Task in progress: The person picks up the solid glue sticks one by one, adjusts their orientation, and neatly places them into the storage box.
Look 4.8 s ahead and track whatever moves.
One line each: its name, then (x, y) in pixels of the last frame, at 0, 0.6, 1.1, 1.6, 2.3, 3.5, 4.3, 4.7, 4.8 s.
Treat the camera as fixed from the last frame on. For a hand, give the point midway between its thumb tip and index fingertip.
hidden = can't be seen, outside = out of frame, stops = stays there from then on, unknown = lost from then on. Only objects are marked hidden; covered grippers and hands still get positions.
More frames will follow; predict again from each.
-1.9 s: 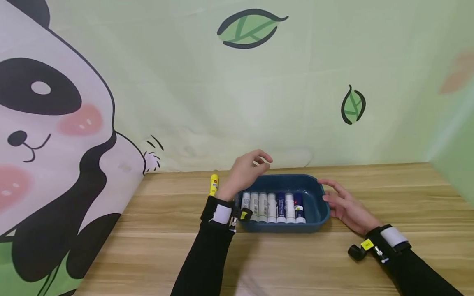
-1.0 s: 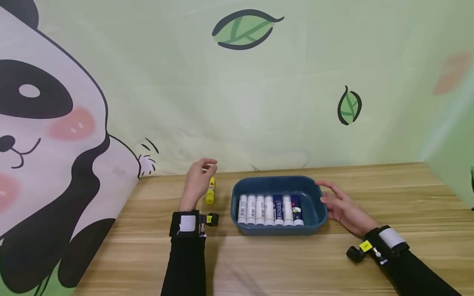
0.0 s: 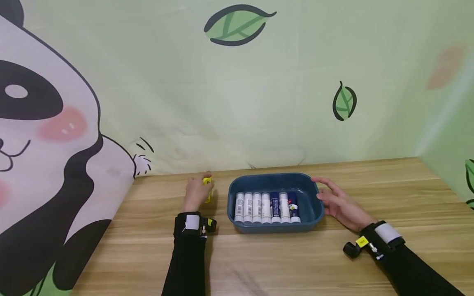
yellow glue stick: (208, 189) (208, 188) (209, 187) (208, 185) (212, 185) (224, 182) (235, 183) (241, 184) (245, 185)
left hand: (211, 176) (211, 182) (213, 182) (210, 177) (215, 174) (227, 171) (238, 172) (244, 174) (247, 175)

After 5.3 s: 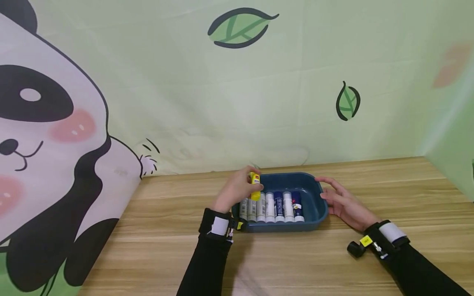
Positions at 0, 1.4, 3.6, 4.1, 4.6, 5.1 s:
yellow glue stick: (255, 186) (299, 195) (309, 214) (309, 215) (308, 214) hidden
left hand: (257, 177) (298, 187) (302, 203) stops

